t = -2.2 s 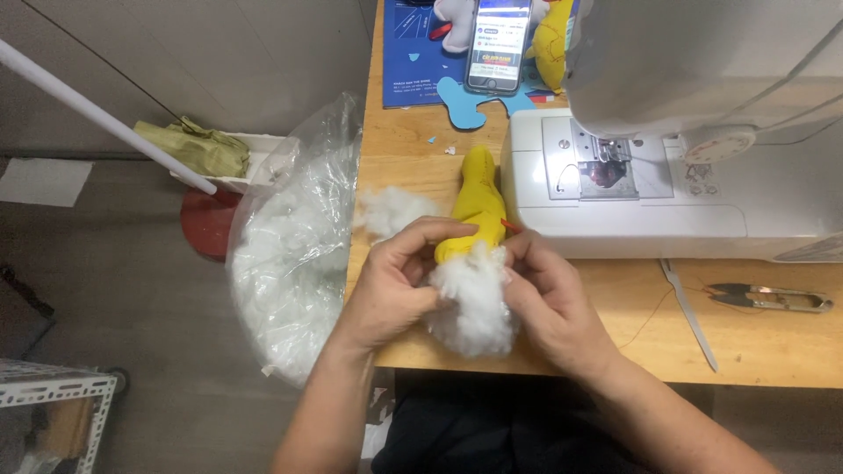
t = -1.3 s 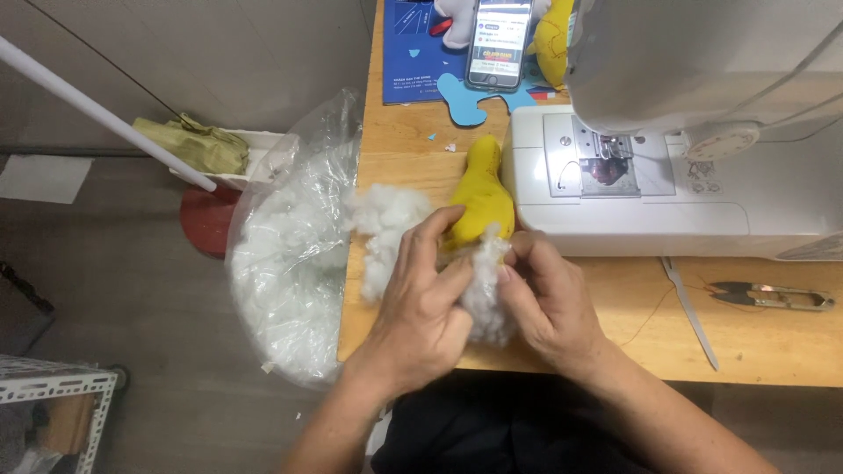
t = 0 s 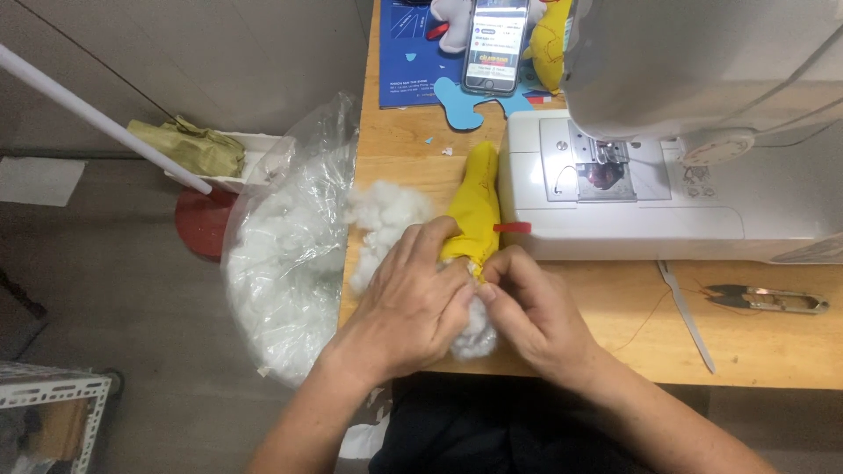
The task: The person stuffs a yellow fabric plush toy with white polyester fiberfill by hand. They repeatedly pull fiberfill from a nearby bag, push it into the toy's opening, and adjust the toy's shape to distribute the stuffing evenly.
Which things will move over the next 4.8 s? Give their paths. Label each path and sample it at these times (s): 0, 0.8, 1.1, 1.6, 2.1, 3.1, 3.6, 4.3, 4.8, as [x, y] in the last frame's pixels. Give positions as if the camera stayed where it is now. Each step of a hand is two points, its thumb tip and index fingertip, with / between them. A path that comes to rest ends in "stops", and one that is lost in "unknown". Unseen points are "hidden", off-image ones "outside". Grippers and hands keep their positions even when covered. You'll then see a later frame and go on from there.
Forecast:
yellow fabric plush toy: [474, 215] [474, 206] [469, 212] [451, 214] [449, 219] [448, 220] [454, 200] [466, 213] [475, 198]
clump of white fiberfill: [474, 327] [484, 302] [472, 312] [455, 307] [445, 303] [456, 295] [450, 291] [451, 300] [474, 308]
left hand: [464, 292]/[458, 290] [474, 307]/[479, 269] [453, 287]/[461, 273] [435, 281]/[429, 264] [444, 297]/[447, 254] [455, 296]/[446, 241] [449, 265]/[430, 263] [451, 280]/[437, 288] [462, 315]/[482, 289]
right hand: [484, 288]/[483, 289] [497, 272]/[501, 280] [487, 287]/[491, 294] [473, 289]/[472, 291] [486, 279]/[481, 283] [484, 287]/[473, 284] [469, 304]/[475, 300] [471, 302]/[479, 305] [497, 274]/[499, 283]

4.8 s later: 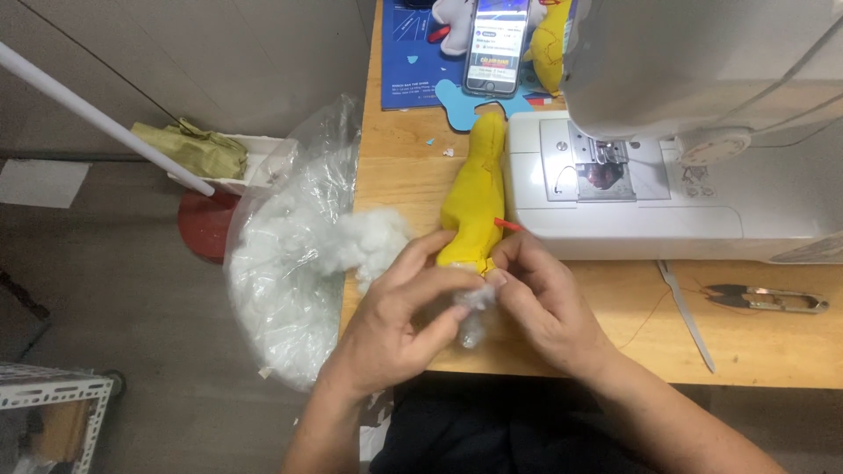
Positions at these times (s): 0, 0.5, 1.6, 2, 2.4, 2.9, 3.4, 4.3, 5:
yellow fabric plush toy: [476, 198] [441, 212] [423, 211] [432, 211] [461, 228] [448, 218] [490, 213] [494, 231] [482, 245]
clump of white fiberfill: [474, 307] [449, 325] [475, 298] hidden hidden hidden hidden hidden hidden
left hand: [463, 314]/[483, 288] [433, 255]/[447, 240] [456, 234]/[417, 193] [499, 265]/[440, 207] [498, 290]/[477, 242] [449, 264]/[403, 187] [493, 312]/[480, 233] [502, 282]/[486, 238] [491, 250]/[482, 205]
right hand: [497, 274]/[499, 282] [461, 306]/[465, 307] [482, 284]/[479, 239] [468, 274]/[482, 218] [484, 276]/[491, 268] [471, 295]/[476, 255] [492, 260]/[529, 228] [507, 264]/[541, 215] [495, 269]/[520, 232]

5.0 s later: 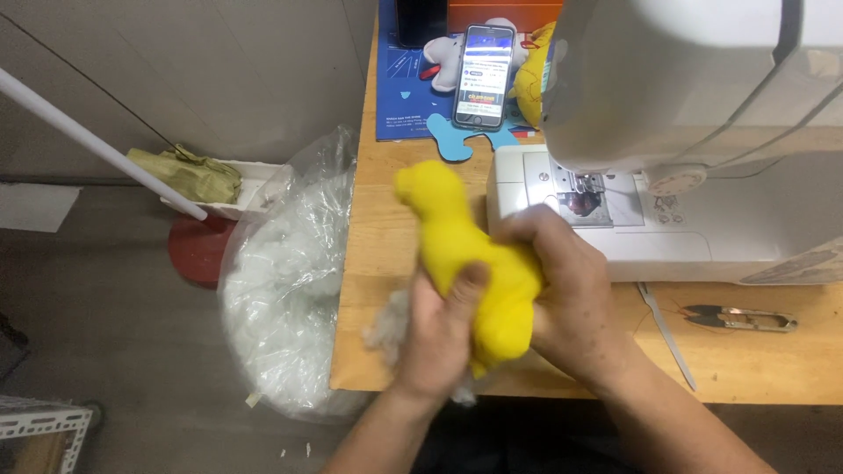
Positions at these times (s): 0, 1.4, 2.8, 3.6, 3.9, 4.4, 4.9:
yellow fabric plush toy: [470, 261] [432, 236] [464, 206] [456, 234] [462, 217] [451, 237] [436, 233]
loose wad of white fiberfill: [389, 329] [389, 329] [389, 329] [389, 329] [389, 329] [389, 329] [425, 327]
left hand: [478, 264]/[470, 225] [395, 237]/[353, 193] [451, 243]/[446, 244] [433, 258]/[424, 252] [433, 245]/[420, 236] [429, 281]/[419, 247] [372, 329]/[391, 298]
right hand: [482, 283]/[504, 248] [477, 259]/[466, 250] [477, 265]/[493, 269] [482, 271]/[479, 279] [476, 273]/[477, 261] [478, 280]/[483, 277] [466, 273]/[465, 253]

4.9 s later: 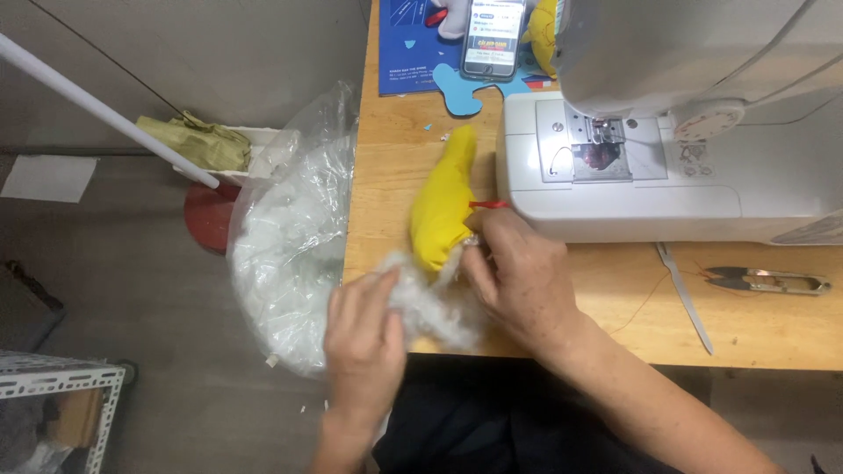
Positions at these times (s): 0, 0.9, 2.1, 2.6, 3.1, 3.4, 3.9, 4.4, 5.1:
yellow fabric plush toy: [444, 204] [463, 187] [438, 170] [467, 169] [450, 183] [448, 184] [447, 188] [434, 188] [442, 188]
loose wad of white fiberfill: [429, 305] [438, 299] [440, 280] [449, 285] [441, 314] [446, 310] [433, 297] [437, 312] [437, 303]
left hand: [377, 305]/[396, 273] [414, 283]/[420, 259] [426, 245]/[401, 229] [431, 259]/[438, 249] [418, 253]/[424, 232] [425, 265]/[407, 224] [427, 267]/[412, 244] [410, 238]/[404, 254] [428, 262]/[403, 242]
right hand: [476, 247]/[475, 225] [448, 254]/[446, 248] [441, 238]/[447, 233] [447, 246]/[450, 240] [426, 270]/[438, 268] [442, 256]/[448, 248] [440, 247]/[434, 242] [441, 270]/[439, 264] [446, 257]/[442, 251]

